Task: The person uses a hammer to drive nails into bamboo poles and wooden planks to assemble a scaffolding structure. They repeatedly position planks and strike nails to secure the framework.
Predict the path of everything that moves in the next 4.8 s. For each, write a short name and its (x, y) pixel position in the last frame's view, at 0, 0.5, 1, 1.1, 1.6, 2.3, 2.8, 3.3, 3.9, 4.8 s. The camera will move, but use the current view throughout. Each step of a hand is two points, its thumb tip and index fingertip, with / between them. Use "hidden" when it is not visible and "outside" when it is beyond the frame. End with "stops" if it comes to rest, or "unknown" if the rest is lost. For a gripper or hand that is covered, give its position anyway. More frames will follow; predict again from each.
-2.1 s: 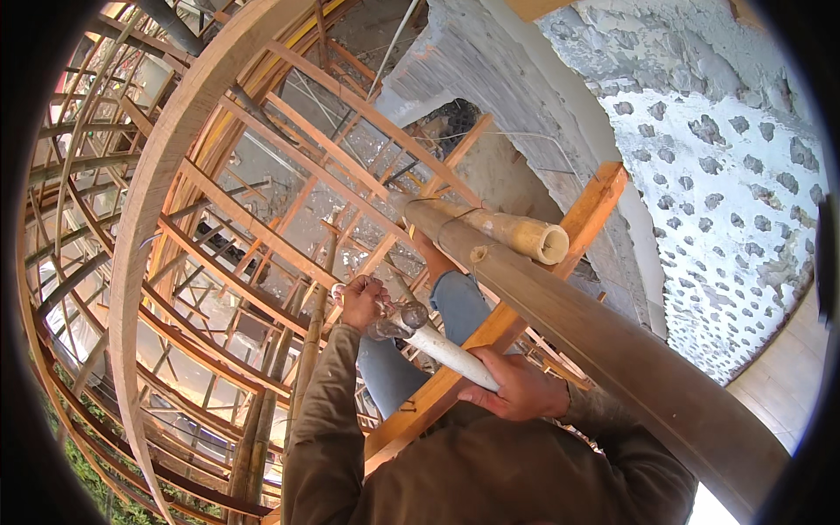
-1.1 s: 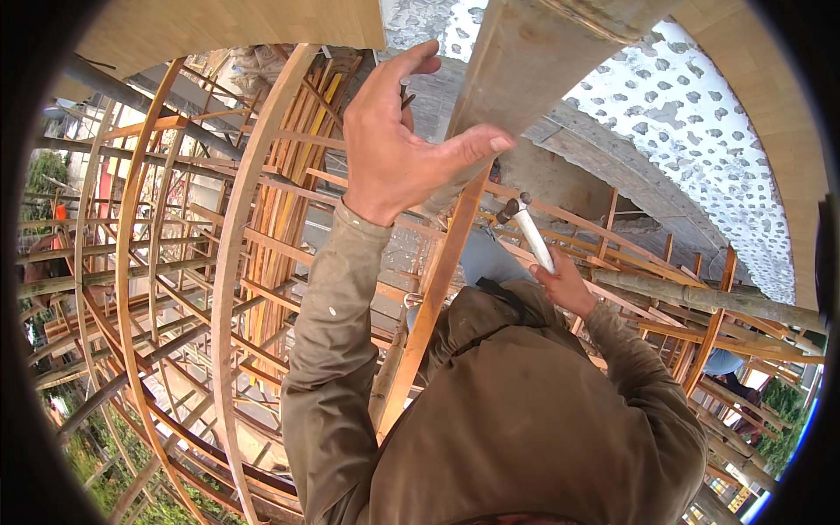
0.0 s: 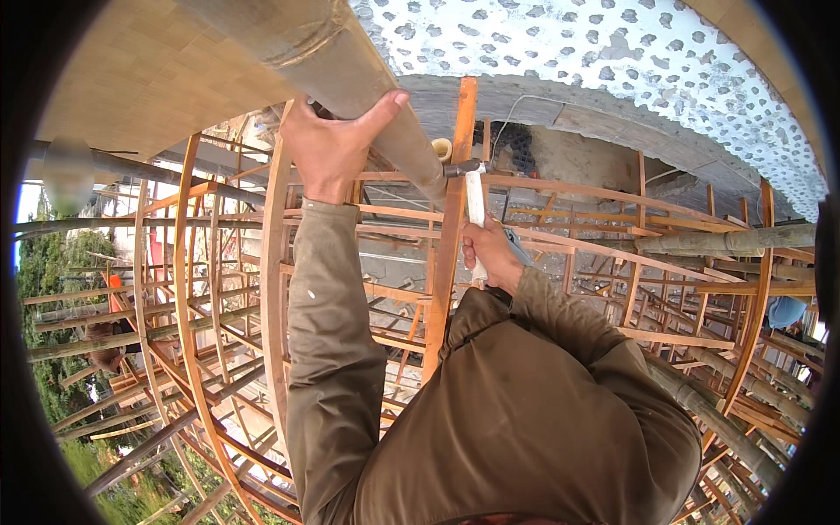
claw hammer with white handle: (475, 203) (485, 191) (514, 244) (519, 255) (489, 182) (561, 173) (509, 188) (548, 206) (562, 261) (583, 264)
small bunch of metal nails: hidden hidden hidden hidden hidden hidden hidden hidden (383, 322) (412, 313)
left hand: (400, 90)/(357, 74) (434, 85)/(380, 76) (443, 75)/(395, 73) (440, 80)/(390, 73) (427, 97)/(369, 74) (422, 103)/(365, 74) (420, 103)/(362, 76) (382, 137)/(333, 113) (376, 311)/(380, 308) (402, 311)/(408, 305)
right hand: (469, 221)/(472, 222) (479, 216)/(486, 220) (474, 223)/(473, 225) (483, 235)/(480, 234) (481, 199)/(484, 196) (522, 186)/(528, 187) (475, 214)/(479, 210) (535, 235)/(537, 232) (553, 280)/(554, 284) (586, 286)/(589, 286)

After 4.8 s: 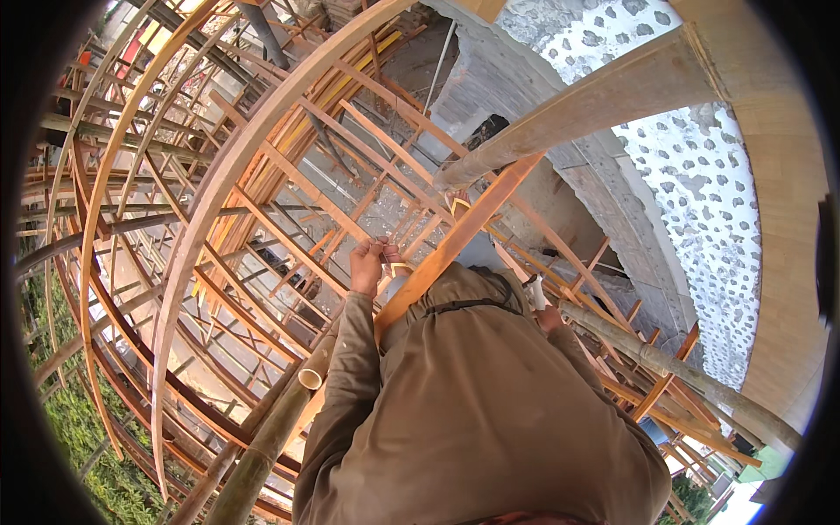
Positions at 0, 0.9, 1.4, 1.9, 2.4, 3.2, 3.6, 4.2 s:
claw hammer with white handle: (538, 294) (540, 207) (537, 198) (571, 244) (586, 300) (455, 177) stops
small bunch of metal nails: (386, 249) (360, 296) (364, 289) hidden hidden hidden hidden hidden
left hand: (378, 242)/(386, 240) (355, 294)/(365, 293) (369, 295)/(365, 288) (378, 288)/(376, 293) (382, 290)/(378, 295) (370, 289)/(366, 293) (353, 293)/(353, 296) (354, 291)/(352, 295)
right hand: (530, 313)/(532, 314) (550, 233)/(551, 220) (544, 224)/(545, 212) (567, 272)/(572, 266) (572, 315)/(581, 308) (475, 199)/(479, 188) stops

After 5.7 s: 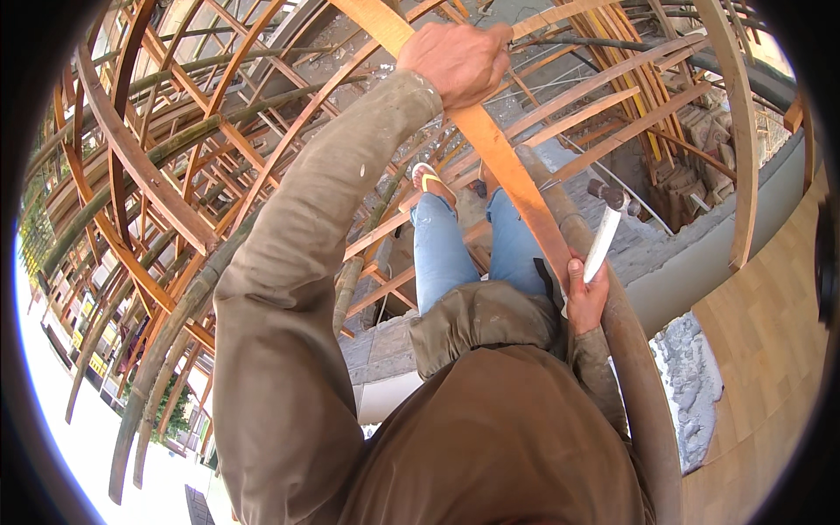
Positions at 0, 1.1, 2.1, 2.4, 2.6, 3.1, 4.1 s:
claw hammer with white handle: (604, 235) (600, 139) (569, 151) (564, 157) (556, 153) (537, 146) (537, 130)
small bunch of metal nails: hidden (473, 195) (540, 169) stops
left hand: (500, 52)/(492, 44) (478, 192)/(480, 193) (542, 171)/(543, 174) stops
right hand: (574, 260)/(579, 255) (610, 158)/(611, 162) (570, 180)/(577, 178) (567, 182)/(576, 182) (560, 175)/(568, 171) (550, 165)/(546, 143) (551, 156)/(543, 129)

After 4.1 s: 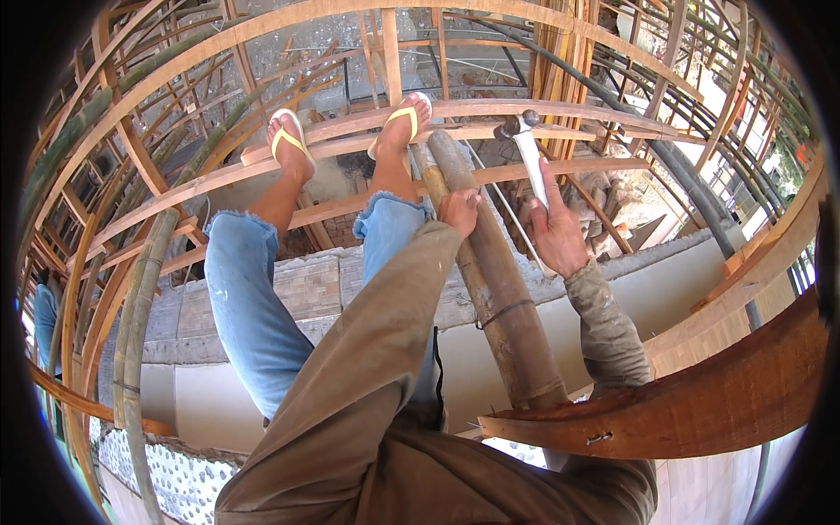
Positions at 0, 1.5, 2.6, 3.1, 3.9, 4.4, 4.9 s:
claw hammer with white handle: (532, 161) (512, 193) (540, 160) (495, 186) (507, 154) (531, 129) (532, 128)
left hand: (478, 197)/(480, 198) (482, 198)/(478, 201) (481, 200)/(478, 201) (474, 216)/(460, 218) (514, 248)/(470, 250) stops
right hand: (533, 209)/(541, 166) (525, 220)/(531, 174) (531, 215)/(546, 170) (519, 230)/(513, 187) (522, 201)/(523, 152) (537, 173)/(539, 138) (531, 179)/(536, 140)

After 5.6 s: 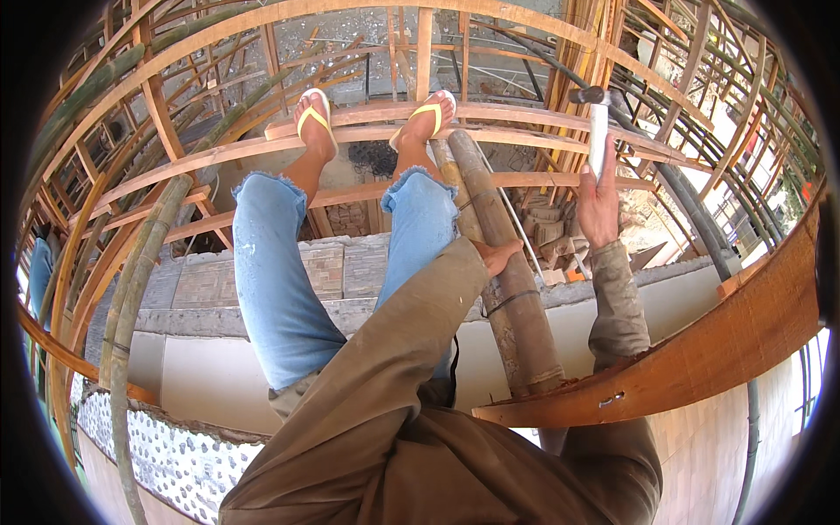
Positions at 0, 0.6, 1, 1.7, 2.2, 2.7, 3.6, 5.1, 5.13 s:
claw hammer with white handle: (597, 133) (528, 185) (555, 166) (610, 110) (512, 201) (523, 192) (791, 245) (178, 396) (180, 406)
left hand: (519, 246)/(479, 244) (519, 245)/(479, 243) (520, 246)/(481, 241) (520, 245)/(481, 241) (521, 241)/(484, 242) (522, 241)/(482, 236) (228, 303)/(248, 268) (140, 374)/(156, 341) (148, 391)/(161, 354)
right hand: (576, 185)/(599, 155) (543, 212)/(553, 176) (546, 214)/(551, 179) (573, 174)/(595, 139) (537, 207)/(537, 170) (541, 224)/(539, 181) (775, 236)/(765, 229) outside outside

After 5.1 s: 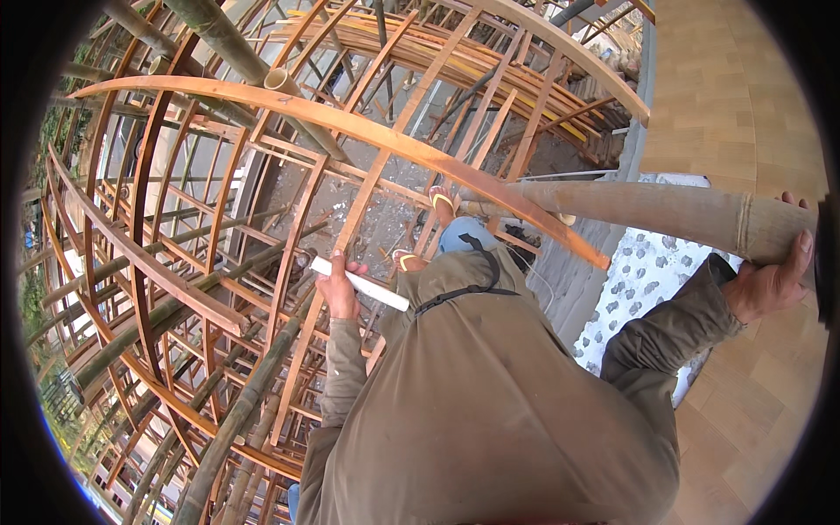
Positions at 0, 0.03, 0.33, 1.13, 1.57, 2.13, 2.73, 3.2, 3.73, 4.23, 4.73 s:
claw hammer with white handle: (354, 281) (355, 281) (354, 283) (351, 282) (391, 143) (366, 95) (361, 108) stops
small bunch of metal nails: hidden hidden hidden hidden hidden hidden (401, 341) (407, 380) (430, 504) outside outside
left hand: (336, 252)/(342, 259) (337, 251)/(343, 258) (335, 255)/(342, 263) (375, 279)/(350, 266) (417, 320)/(418, 323) (405, 326)/(407, 334) (402, 337)/(404, 337) (486, 483)/(461, 481) outside outside outside
right hand: (803, 230)/(802, 209) (803, 229)/(802, 208) (798, 218)/(802, 204) (389, 288)/(380, 273) (395, 180)/(408, 175) (370, 121)/(373, 111) (371, 130)/(369, 98) (372, 126)/(369, 110) stops

